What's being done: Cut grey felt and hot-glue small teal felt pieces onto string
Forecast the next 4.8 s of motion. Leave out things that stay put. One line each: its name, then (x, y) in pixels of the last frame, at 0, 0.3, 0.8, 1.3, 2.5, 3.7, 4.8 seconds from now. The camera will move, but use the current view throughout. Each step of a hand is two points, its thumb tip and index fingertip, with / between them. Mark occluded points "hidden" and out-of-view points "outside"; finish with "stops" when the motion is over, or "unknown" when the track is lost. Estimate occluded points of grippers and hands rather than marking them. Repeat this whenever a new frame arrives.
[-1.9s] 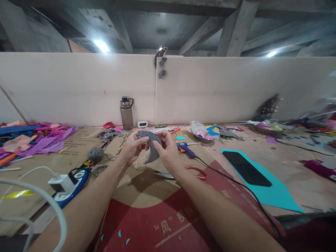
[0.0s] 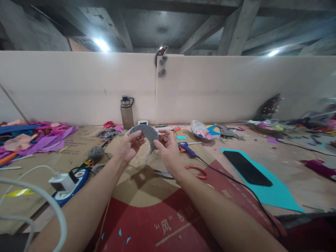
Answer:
grey felt crescent: (149, 132) (148, 132) (146, 131) (145, 131) (142, 132) (141, 132) (148, 133)
left hand: (142, 132)/(139, 129) (142, 132)/(139, 130) (148, 136)/(147, 131) (148, 135)/(147, 131) (147, 139)/(149, 136) (144, 138)/(146, 127) (140, 131)/(138, 131)
right hand: (155, 140)/(158, 131) (155, 141)/(155, 131) (154, 140)/(157, 133) (150, 143)/(152, 138) (148, 145)/(153, 134) (147, 147)/(152, 136) (152, 144)/(153, 139)

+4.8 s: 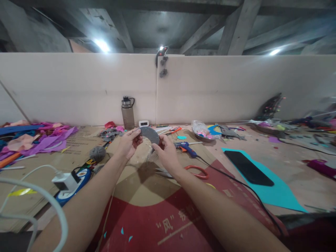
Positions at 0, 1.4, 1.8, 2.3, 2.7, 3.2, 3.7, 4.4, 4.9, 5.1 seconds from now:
grey felt crescent: (149, 133) (148, 132) (149, 134) (149, 134) (156, 138) (157, 136) (158, 136) (160, 135) (157, 135) (157, 136)
left hand: (141, 131)/(140, 131) (135, 125)/(139, 130) (141, 128)/(145, 132) (144, 134)/(143, 135) (146, 131)/(147, 136) (146, 131)/(154, 139) (155, 140)/(155, 141) (159, 144)/(158, 141) (157, 144)/(156, 143) (157, 144)/(156, 144)
right hand: (153, 144)/(154, 139) (157, 140)/(157, 140) (160, 139)/(160, 136) (163, 137)/(168, 129) (159, 139)/(156, 140) (162, 136)/(164, 140) (158, 139)/(158, 140) stops

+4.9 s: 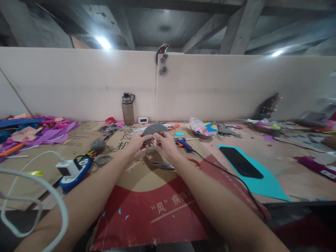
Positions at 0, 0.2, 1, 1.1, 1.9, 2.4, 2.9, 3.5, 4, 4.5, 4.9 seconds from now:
left hand: (154, 137)/(153, 137) (154, 137)/(153, 137) (152, 137)/(153, 137) (151, 137)/(152, 137) (147, 135)/(147, 134) (145, 134)/(146, 132) (144, 131)/(146, 132) (145, 132)/(147, 132) (143, 133)/(145, 132) (138, 124)/(145, 135) (148, 133)/(145, 139)
right hand: (154, 134)/(156, 134) (155, 133)/(156, 136) (160, 129)/(160, 132) (161, 129)/(162, 131) (166, 127)/(163, 129) (168, 125)/(163, 129) (164, 126)/(162, 131) (163, 126)/(164, 132) (163, 127)/(163, 127) (162, 128)/(163, 131) (163, 127)/(162, 128)

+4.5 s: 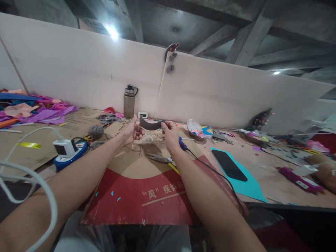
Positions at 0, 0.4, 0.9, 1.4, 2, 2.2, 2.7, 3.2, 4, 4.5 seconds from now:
grey felt crescent: (151, 126) (152, 127) (152, 129) (151, 129) (151, 130) (149, 132) (146, 131) (150, 129) (146, 132) (142, 128)
left hand: (139, 115)/(145, 127) (148, 125)/(144, 131) (147, 124)/(145, 128) (147, 123)/(147, 125) (144, 121)/(145, 123) (144, 120)/(145, 125) (141, 119)/(142, 122) (150, 129)/(151, 126) (151, 133)/(152, 130) (143, 124)/(143, 125)
right hand: (162, 122)/(162, 125) (163, 122)/(162, 123) (164, 122)/(161, 124) (162, 122)/(162, 128) (164, 119)/(159, 128) (158, 123)/(159, 130) (152, 126)/(152, 131) (159, 123)/(158, 129) (155, 131)/(155, 133) (147, 132)/(149, 130)

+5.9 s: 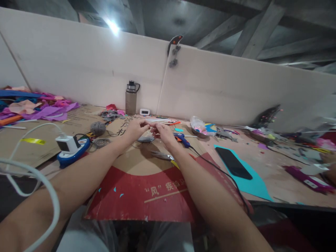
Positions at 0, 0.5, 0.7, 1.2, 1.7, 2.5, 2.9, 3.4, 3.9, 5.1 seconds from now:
grey felt crescent: (146, 139) (146, 139) (146, 139) (146, 139) (146, 139) (146, 139) (146, 139) (146, 139) (144, 138) (107, 130)
thin grey string: (150, 126) (142, 120) (143, 119) (142, 125) (144, 119) (139, 126) (146, 120) (152, 126) (140, 147) (119, 144)
left hand: (150, 126)/(152, 127) (142, 117)/(142, 120) (144, 116)/(144, 120) (146, 123)/(142, 127) (141, 111)/(140, 116) (144, 127)/(139, 129) (144, 117)/(142, 123) (155, 127)/(152, 130) (143, 143)/(146, 136) (126, 111)/(123, 109)
right hand: (156, 121)/(151, 126) (146, 135)/(143, 120) (151, 137)/(146, 119) (156, 138)/(144, 124) (151, 135)/(151, 116) (155, 140)/(142, 126) (145, 136)/(149, 120) (154, 125)/(154, 128) (161, 143)/(161, 143) (126, 130)/(123, 133)

